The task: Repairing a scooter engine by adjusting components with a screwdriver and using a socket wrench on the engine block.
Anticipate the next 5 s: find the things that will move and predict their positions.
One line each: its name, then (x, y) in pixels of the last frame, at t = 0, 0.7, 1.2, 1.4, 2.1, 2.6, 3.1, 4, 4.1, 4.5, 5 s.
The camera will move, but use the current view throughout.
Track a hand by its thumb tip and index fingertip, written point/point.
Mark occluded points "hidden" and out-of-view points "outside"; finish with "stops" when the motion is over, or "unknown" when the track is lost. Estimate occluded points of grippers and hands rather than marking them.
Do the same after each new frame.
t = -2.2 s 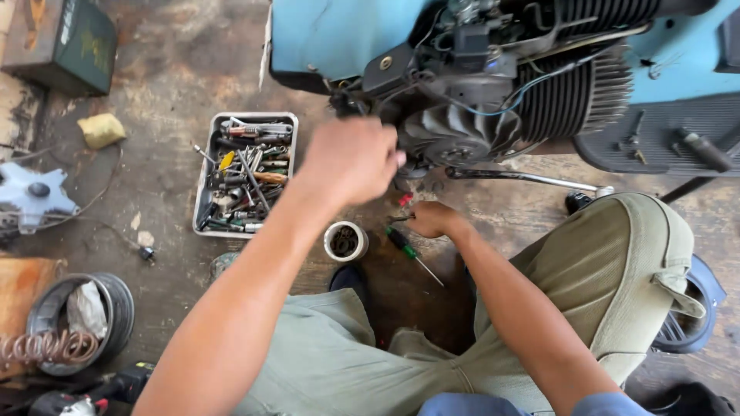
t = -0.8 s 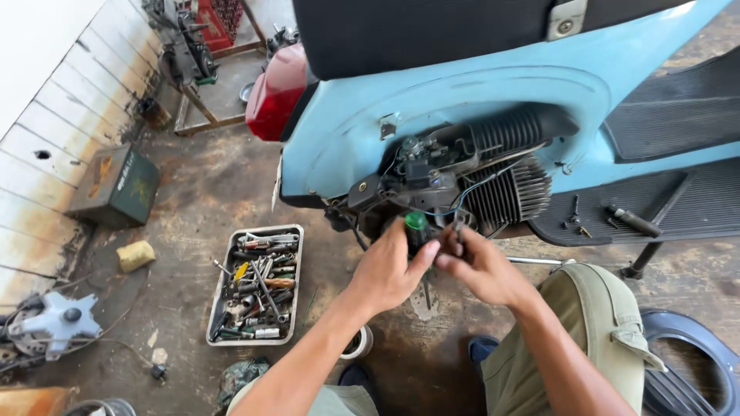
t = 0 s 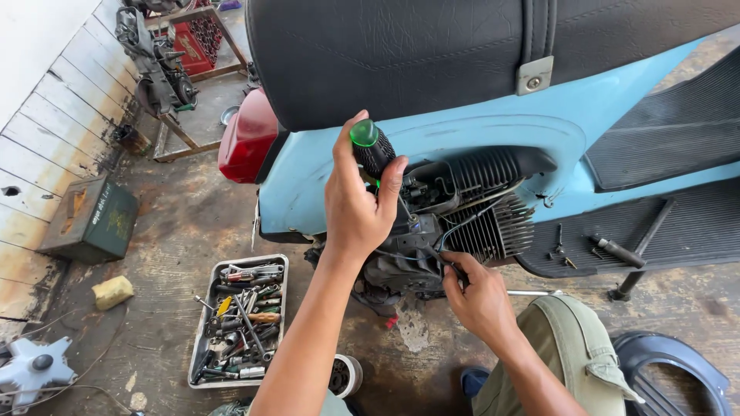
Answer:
green and black screwdriver: (383, 171) (394, 172) (394, 172) (392, 166) (397, 156) (391, 155) (371, 153) (478, 232) (480, 233) (481, 231) (424, 264)
small metal spanner: (456, 269) (436, 258) (439, 262) (442, 261) (442, 257) (444, 254) (461, 268) (485, 263) (486, 264) (487, 262) (448, 281)
left hand: (403, 161)/(360, 116) (412, 163)/(382, 118) (411, 155)/(384, 117) (407, 146)/(388, 116) (410, 131)/(403, 117) (404, 133)/(400, 117) (379, 146)/(366, 106) (406, 231)/(398, 198) (398, 230)/(398, 197) (395, 227)/(395, 192) (393, 221)/(395, 189)
right hand: (451, 269)/(443, 258) (440, 268)/(438, 256) (431, 263)/(433, 250) (430, 261)/(438, 249) (429, 252)/(436, 254) (430, 253)/(436, 255) (442, 265)/(450, 259) (462, 256)/(466, 256) (462, 253)/(466, 256) (463, 255)/(469, 258) (426, 283)/(434, 281)

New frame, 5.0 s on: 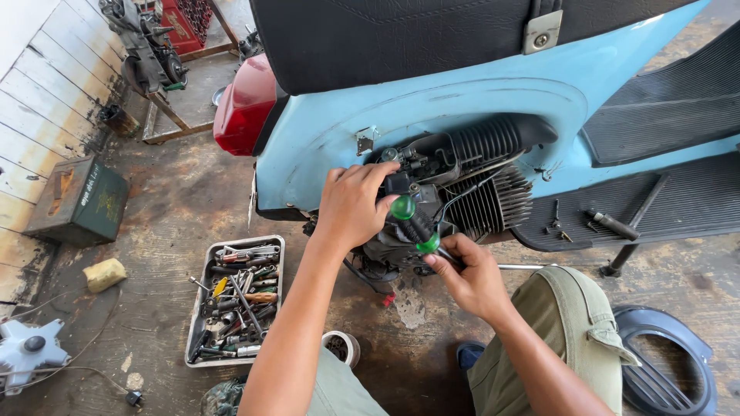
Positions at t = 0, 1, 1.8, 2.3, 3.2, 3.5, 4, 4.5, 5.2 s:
green and black screwdriver: (425, 240) (439, 240) (562, 282) (544, 326) (558, 328) stops
small metal spanner: (450, 258) (476, 256) (596, 287) (608, 297) (630, 314) (628, 294) (622, 280) (636, 266) (625, 254)
left hand: (393, 198)/(395, 165) (409, 190)/(412, 165) (540, 267)/(544, 258) (595, 257)/(598, 246) (592, 283)/(596, 275) (596, 291)/(597, 286) (603, 277)/(602, 274) (558, 241)/(560, 237) (576, 250)/(577, 243)
right hand: (427, 260)/(435, 257) (452, 259)/(458, 255) (583, 303)/(587, 294) (570, 338)/(575, 337) (622, 326)/(620, 324) (612, 306)/(607, 301) (606, 289)/(602, 287) (616, 271)/(612, 269) (611, 265)/(618, 262)

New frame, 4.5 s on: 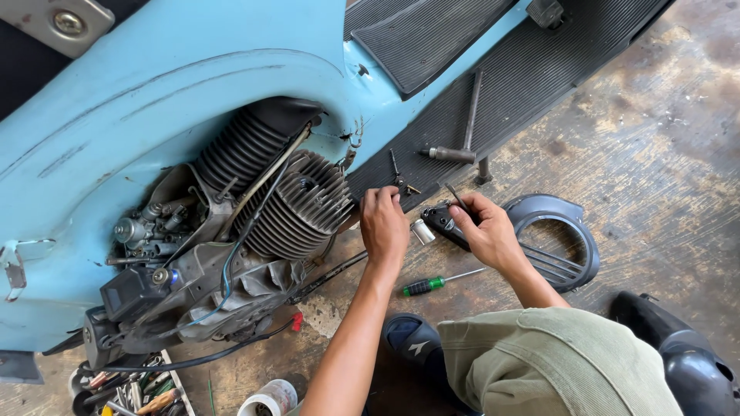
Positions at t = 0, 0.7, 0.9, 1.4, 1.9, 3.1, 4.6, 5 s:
small metal spanner: (460, 202) (449, 192) (449, 239) (439, 262) (447, 263) (443, 271) stops
bunch of small bolts and screws: (400, 180) (400, 180) (400, 180) (400, 180) (400, 180) (400, 180) (417, 189) (410, 189)
left hand: (396, 199)/(396, 193) (411, 204)/(409, 196) (423, 231)/(419, 227) (422, 275)/(417, 273) (434, 257)/(431, 253) (394, 210)/(389, 206) (408, 208)/(410, 196) (404, 202)/(406, 191)
right hand: (451, 210)/(448, 208) (446, 203)/(451, 196) (450, 239)/(452, 230) (444, 265)/(447, 258) (447, 257)/(448, 251) (430, 175)/(425, 166) (429, 180)/(424, 170) (412, 195)/(413, 190)

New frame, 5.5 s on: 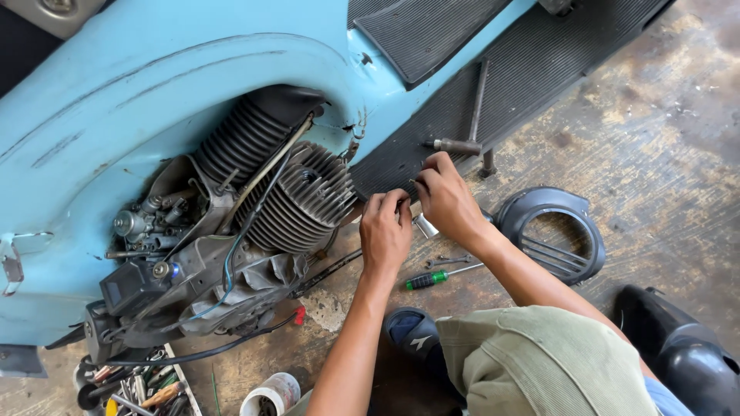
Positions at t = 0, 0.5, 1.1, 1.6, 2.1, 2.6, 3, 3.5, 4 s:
bunch of small bolts and screws: (413, 191) (257, 360) outside outside outside hidden hidden hidden hidden
left hand: (407, 204)/(407, 197) (260, 371)/(265, 356) outside outside outside outside outside outside/(217, 412) (306, 354)/(310, 326)
right hand: (416, 185)/(423, 182) (297, 343)/(287, 331) outside outside outside outside outside outside (317, 295)/(323, 276)

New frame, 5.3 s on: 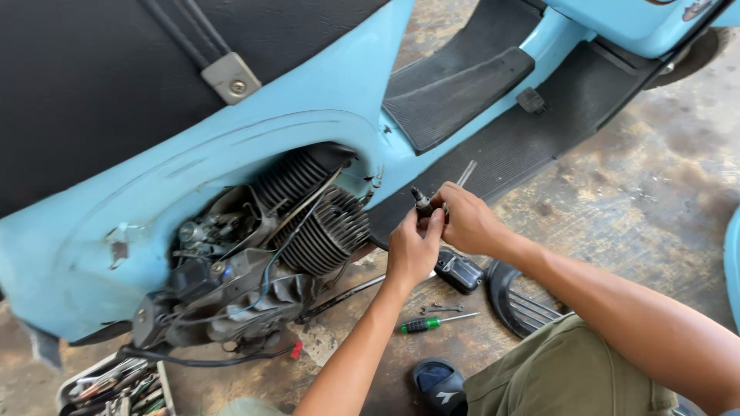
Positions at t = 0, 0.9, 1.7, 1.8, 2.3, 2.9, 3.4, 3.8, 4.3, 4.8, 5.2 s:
T-handle socket wrench: (437, 209) (365, 346) (365, 342) (363, 343) (352, 354) (355, 352) (337, 369) (343, 364) (346, 365) (348, 363) (349, 357)
spark plug: (419, 196) (354, 360) (357, 353) (358, 355) (374, 358) (383, 358) (361, 340) (364, 317) (364, 318) (367, 315) (365, 307)
left hand: (442, 212)/(434, 215) (378, 381)/(345, 355) (376, 378)/(344, 353) (379, 378)/(346, 356) (387, 380)/(352, 364) (388, 380)/(358, 363) (372, 365)/(344, 342) (368, 355)/(347, 328) (371, 353)/(347, 330) (375, 351)/(351, 328) (374, 346)/(351, 325)
right hand: (437, 223)/(437, 207) (372, 358)/(371, 341) (366, 363)/(372, 341) (364, 364)/(371, 343) (371, 367)/(374, 346) (366, 367)/(371, 346) (385, 361)/(362, 342) (376, 350)/(356, 320) (380, 344)/(362, 316) (376, 335)/(366, 318) (377, 321)/(367, 312)

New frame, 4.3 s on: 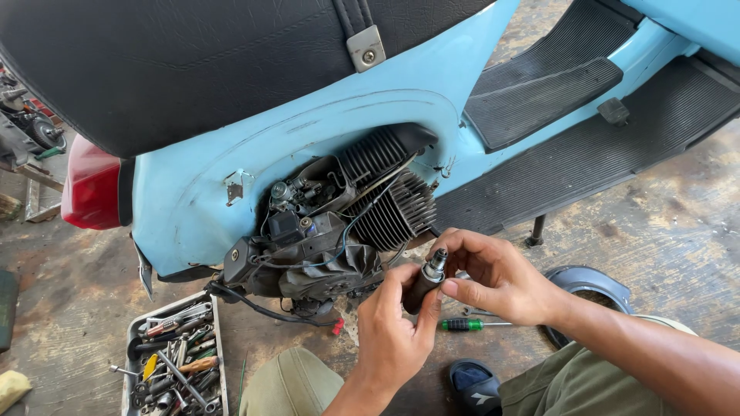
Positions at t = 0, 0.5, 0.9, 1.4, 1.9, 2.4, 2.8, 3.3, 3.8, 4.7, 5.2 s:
T-handle socket wrench: (419, 292) (420, 292) (421, 288) (424, 285) (424, 280) (417, 276) (408, 266) (401, 245) (395, 239) (405, 233) (406, 235)
spark plug: (436, 263) (439, 262) (437, 256) (433, 250) (442, 228) (444, 178) (422, 179) stops
left hand: (438, 295)/(420, 270) (441, 295)/(424, 269) (440, 291)/(423, 267) (440, 284)/(423, 270) (438, 278)/(422, 267) (430, 275)/(412, 261) (422, 267)/(412, 243) (415, 243)/(396, 223) (408, 243)/(387, 225) (415, 236)/(398, 221) (418, 239)/(400, 224)
right hand: (447, 289)/(434, 262) (445, 280)/(437, 265) (446, 272)/(437, 263) (437, 263)/(435, 257) (448, 241)/(440, 229) (449, 184)/(442, 175) (434, 179)/(424, 172) (428, 176)/(423, 170) (426, 177)/(421, 169) (413, 171)/(436, 178) (428, 176)/(427, 169)

